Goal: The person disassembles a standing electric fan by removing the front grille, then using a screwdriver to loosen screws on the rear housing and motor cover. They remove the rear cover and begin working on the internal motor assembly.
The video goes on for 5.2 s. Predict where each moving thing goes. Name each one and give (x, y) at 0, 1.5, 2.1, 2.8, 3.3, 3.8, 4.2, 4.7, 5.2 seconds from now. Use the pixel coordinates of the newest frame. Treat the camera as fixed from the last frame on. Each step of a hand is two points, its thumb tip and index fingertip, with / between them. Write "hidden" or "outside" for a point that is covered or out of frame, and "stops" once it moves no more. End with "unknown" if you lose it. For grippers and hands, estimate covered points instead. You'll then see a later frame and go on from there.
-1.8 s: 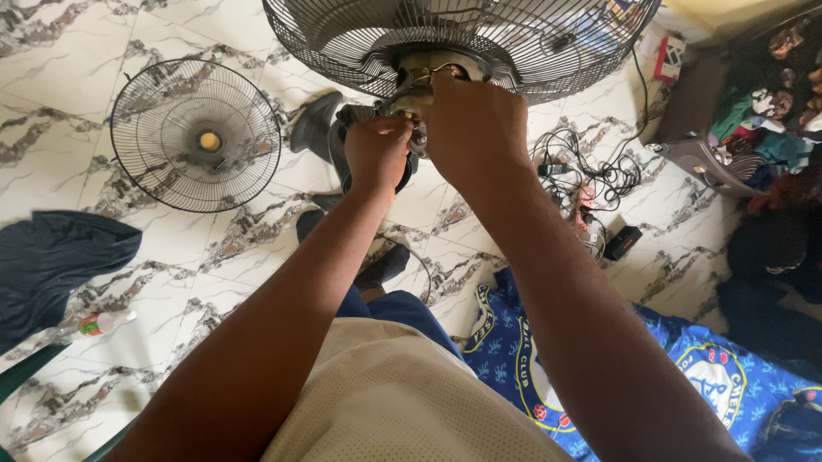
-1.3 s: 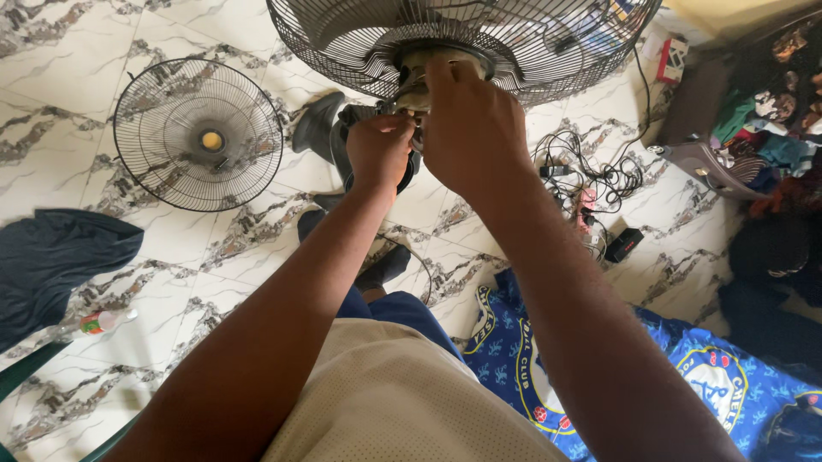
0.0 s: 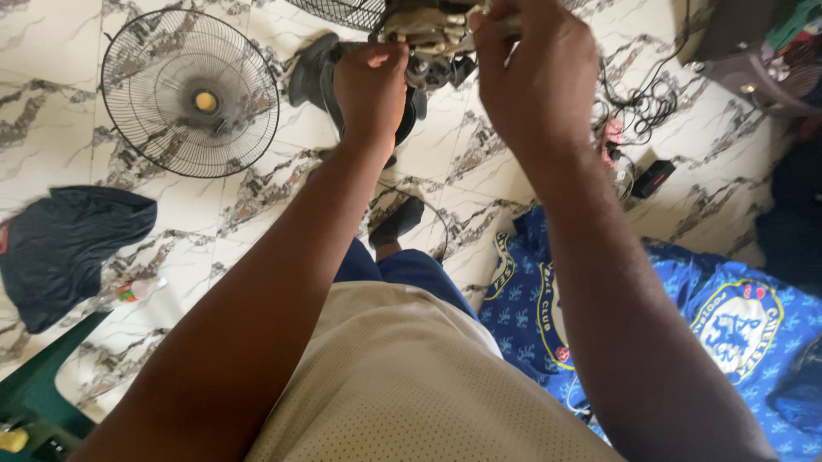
small thin screwdriver: (493, 24) (477, 38) (485, 44) (479, 44) (473, 21) (459, 30) (463, 32) hidden hidden
left hand: (401, 49)/(408, 55) (414, 40)/(412, 50) (414, 46)/(411, 54) (416, 47)/(411, 52) (427, 48)/(408, 54) (442, 64)/(400, 60) (440, 61)/(399, 58) stops
right hand: (485, 19)/(494, 18) (502, 28)/(506, 33) (503, 19)/(515, 36) (500, 22)/(512, 30) (480, 9)/(502, 14) (459, 29)/(489, 33) (465, 36)/(482, 30) (463, 34)/(475, 21) (463, 39)/outside

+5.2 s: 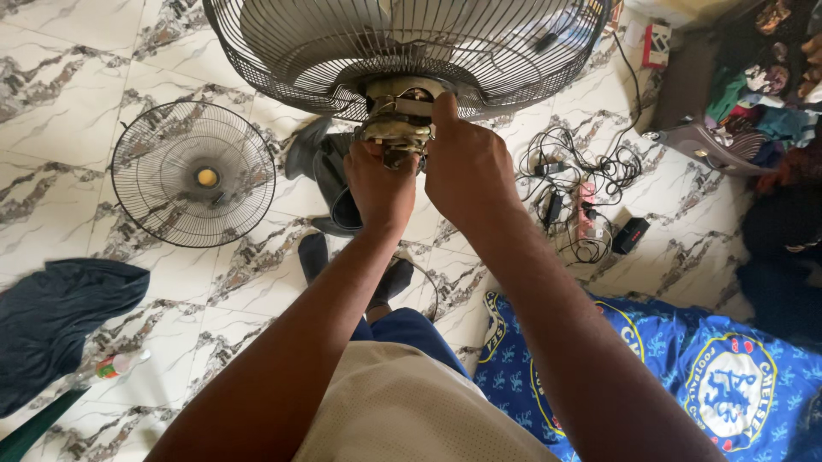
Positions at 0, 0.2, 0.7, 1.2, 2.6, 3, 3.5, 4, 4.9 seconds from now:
right hand: (436, 146)/(448, 112) (429, 143)/(449, 118) (438, 146)/(442, 132) (437, 143)/(441, 125) (429, 143)/(448, 121) (437, 144)/(455, 122) (431, 145)/(446, 118) (440, 146)/(440, 123) (424, 139)/(443, 125)

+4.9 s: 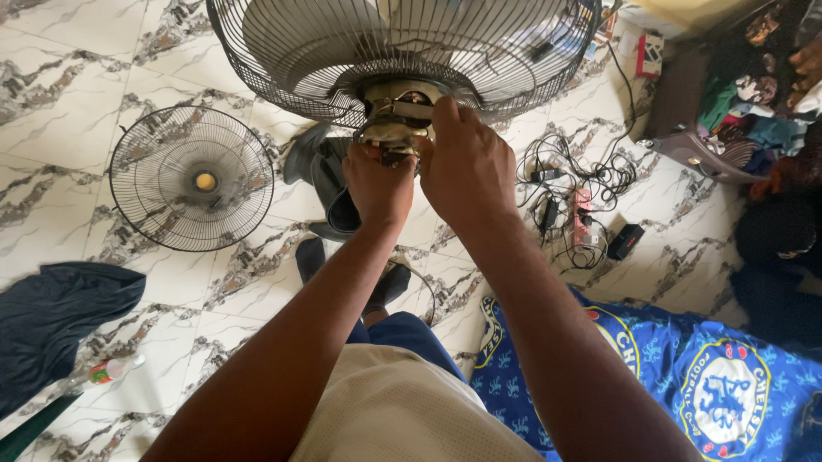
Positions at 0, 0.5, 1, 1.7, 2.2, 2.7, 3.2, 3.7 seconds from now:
small thin screwdriver: hidden hidden hidden hidden hidden (430, 137) (442, 149) (458, 151)
right hand: (423, 140)/(443, 126) (430, 134)/(444, 125) (436, 134)/(446, 116) (430, 145)/(448, 114) (437, 148)/(440, 128) (432, 143)/(443, 129) (433, 151)/(449, 137) (460, 146)/(469, 144)

